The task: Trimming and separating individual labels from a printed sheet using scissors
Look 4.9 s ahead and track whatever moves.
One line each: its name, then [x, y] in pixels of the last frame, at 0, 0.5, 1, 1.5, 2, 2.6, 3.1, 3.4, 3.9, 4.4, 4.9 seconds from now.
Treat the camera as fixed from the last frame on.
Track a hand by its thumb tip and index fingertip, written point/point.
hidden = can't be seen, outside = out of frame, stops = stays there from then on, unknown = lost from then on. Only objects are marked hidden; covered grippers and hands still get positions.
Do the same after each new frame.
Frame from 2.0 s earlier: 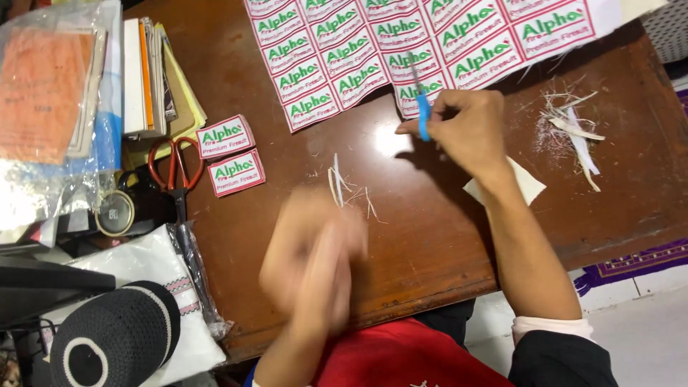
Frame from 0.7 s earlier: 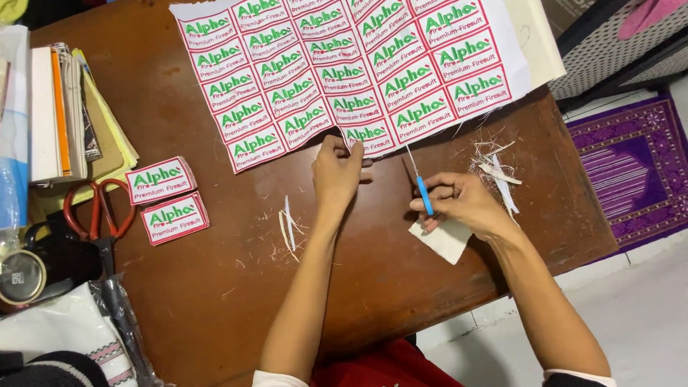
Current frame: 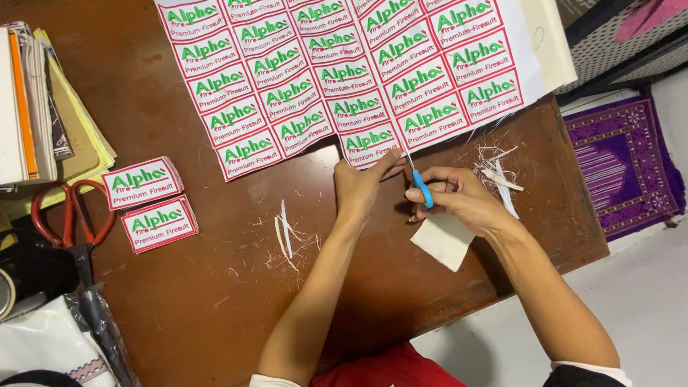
small blue-handled scissors: [417, 177] [419, 178] [418, 172] [417, 173] [417, 173] [417, 173] [416, 169] [415, 169] [414, 165] [413, 163] [412, 158]
right hand: [409, 195]/[409, 191] [412, 194]/[410, 187] [409, 186]/[408, 184] [407, 188]/[408, 183] [409, 189]/[409, 182] [408, 190]/[409, 186] [409, 182]/[406, 182] [408, 183]/[407, 181] [405, 179]/[404, 178] [404, 176]/[406, 176] [402, 170]/[404, 171]

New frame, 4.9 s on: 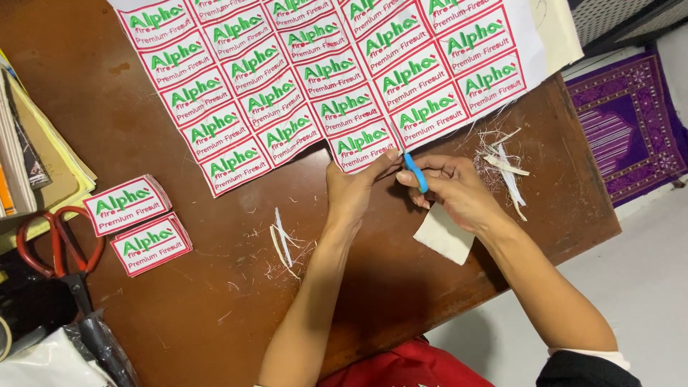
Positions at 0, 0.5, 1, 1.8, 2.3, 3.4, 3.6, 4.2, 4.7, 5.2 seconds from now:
small blue-handled scissors: [409, 160] [409, 157] [407, 156] [405, 152] [403, 146] [399, 141] [401, 141] [446, 198] [429, 195] [465, 166]
sheet of Alpha labels: [335, 56] [337, 58] [337, 57] [344, 56] [340, 55] [339, 54] [339, 53] [334, 58] [329, 54] [330, 89]
left hand: [398, 152]/[382, 144] [397, 152]/[379, 145] [400, 152]/[382, 143] [403, 154]/[382, 143] [398, 155]/[377, 144] [402, 155]/[380, 143] [401, 156]/[379, 144] [385, 145]/[372, 142] [362, 151]/[343, 130] [372, 178]/[337, 137]
right hand: [400, 175]/[401, 174] [401, 170]/[402, 172] [399, 172]/[402, 172] [397, 169]/[408, 160] [393, 162]/[402, 154] [390, 157]/[401, 153] [394, 158]/[401, 155] [440, 223]/[444, 203] [418, 216]/[428, 193] [442, 166]/[454, 165]

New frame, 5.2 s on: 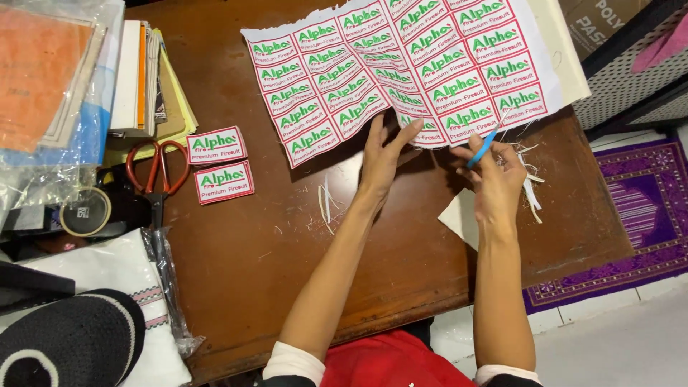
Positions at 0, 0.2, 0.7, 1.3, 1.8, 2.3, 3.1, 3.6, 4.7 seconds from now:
small blue-handled scissors: [488, 141] [489, 131] [521, 102] [555, 120] [528, 134] [512, 145] [481, 157] [486, 112] [466, 41]
sheet of Alpha labels: [393, 69] [393, 65] [405, 55] [439, 89] [427, 94] [425, 84] [428, 69] [413, 49] [405, 31]
left hand: [416, 130]/[389, 114] [363, 113]/[374, 112] [340, 98]/[339, 93] [395, 163]/[397, 152] [432, 185]/[393, 139] [428, 141]/[419, 108] [421, 66]/[393, 92] [412, 50]/[380, 76] [403, 68]/outside
right hand: [470, 135]/[479, 144] [464, 122]/[479, 133] [489, 98]/[520, 100] [518, 120]/[549, 120] [495, 129]/[520, 128] [479, 142]/[502, 137] [454, 163]/[471, 159] [458, 143]/[498, 114] [435, 69]/[470, 36]

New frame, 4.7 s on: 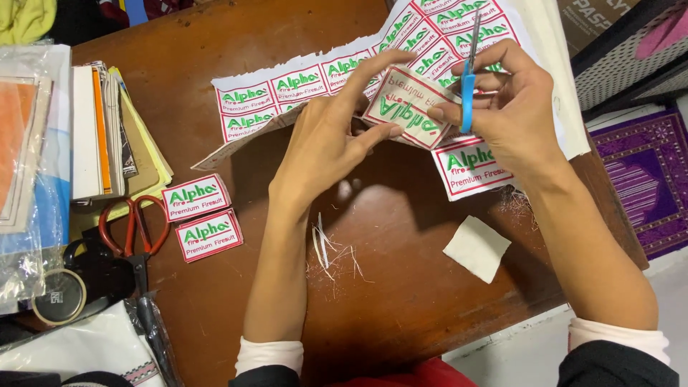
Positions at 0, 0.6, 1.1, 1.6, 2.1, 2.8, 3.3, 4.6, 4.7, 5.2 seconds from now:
small blue-handled scissors: [468, 84] [434, 76] [491, 154] [476, 164] [477, 158] [478, 152] [488, 157] stops
left hand: [397, 129]/[402, 55] [387, 104]/[341, 130] [390, 99]/[338, 122] [400, 103]/[347, 127] [398, 100]/[343, 124] [393, 96]/[340, 121] [391, 95]/[338, 121] [402, 99]/[356, 127] stops
right hand: [433, 116]/[472, 77] [408, 103]/[438, 62] [487, 203]/[501, 158] [477, 211]/[492, 162] [472, 202]/[495, 158] [475, 186]/[498, 144] [485, 206]/[501, 159] [487, 205]/[500, 162] [488, 203]/[497, 163] [490, 200]/[500, 160]

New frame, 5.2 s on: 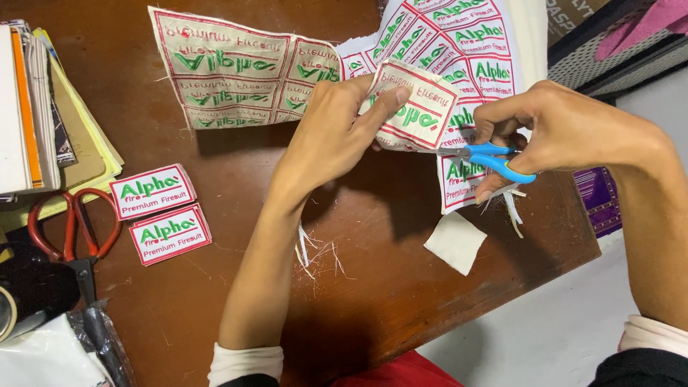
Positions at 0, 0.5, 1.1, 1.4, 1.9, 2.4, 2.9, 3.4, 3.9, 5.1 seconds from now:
left hand: [404, 91]/[348, 118] [404, 92]/[350, 120] [403, 88]/[347, 120] [404, 88]/[347, 120] [403, 89]/[343, 118] [405, 90]/[350, 121] [403, 94]/[346, 117] [404, 96]/[341, 117] [408, 95]/[346, 121] [409, 87]/[392, 121]
right hand: [482, 199]/[493, 159] [473, 211]/[498, 166] [472, 204]/[500, 167] [470, 210]/[511, 164] [472, 203]/[512, 161] [468, 206]/[504, 162] [471, 197]/[498, 164] [471, 197]/[503, 161] [466, 203]/[502, 162] [465, 200]/[502, 156]

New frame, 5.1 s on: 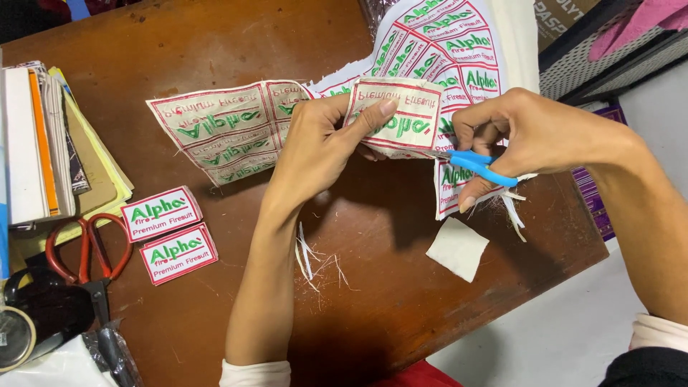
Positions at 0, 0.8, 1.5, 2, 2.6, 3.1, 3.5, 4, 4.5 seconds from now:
small blue-handled scissors: [460, 160] [460, 159] [456, 157] [454, 157] [451, 157] [450, 157] [450, 156] [447, 162] [445, 161]
left hand: [392, 105]/[380, 137] [392, 108]/[392, 134] [394, 106]/[387, 137] [394, 108]/[377, 146] [395, 107]/[391, 139] [397, 109]/[393, 140] [393, 109]/[388, 144] [402, 114]/[389, 146] [398, 112]/[366, 150]
right hand: [458, 208]/[491, 164] [459, 204]/[489, 163] [456, 203]/[485, 165] [455, 204]/[480, 166] [454, 205]/[475, 162] [454, 212]/[468, 149] [454, 199]/[472, 151] [447, 211]/[475, 149] [442, 211]/[474, 146]

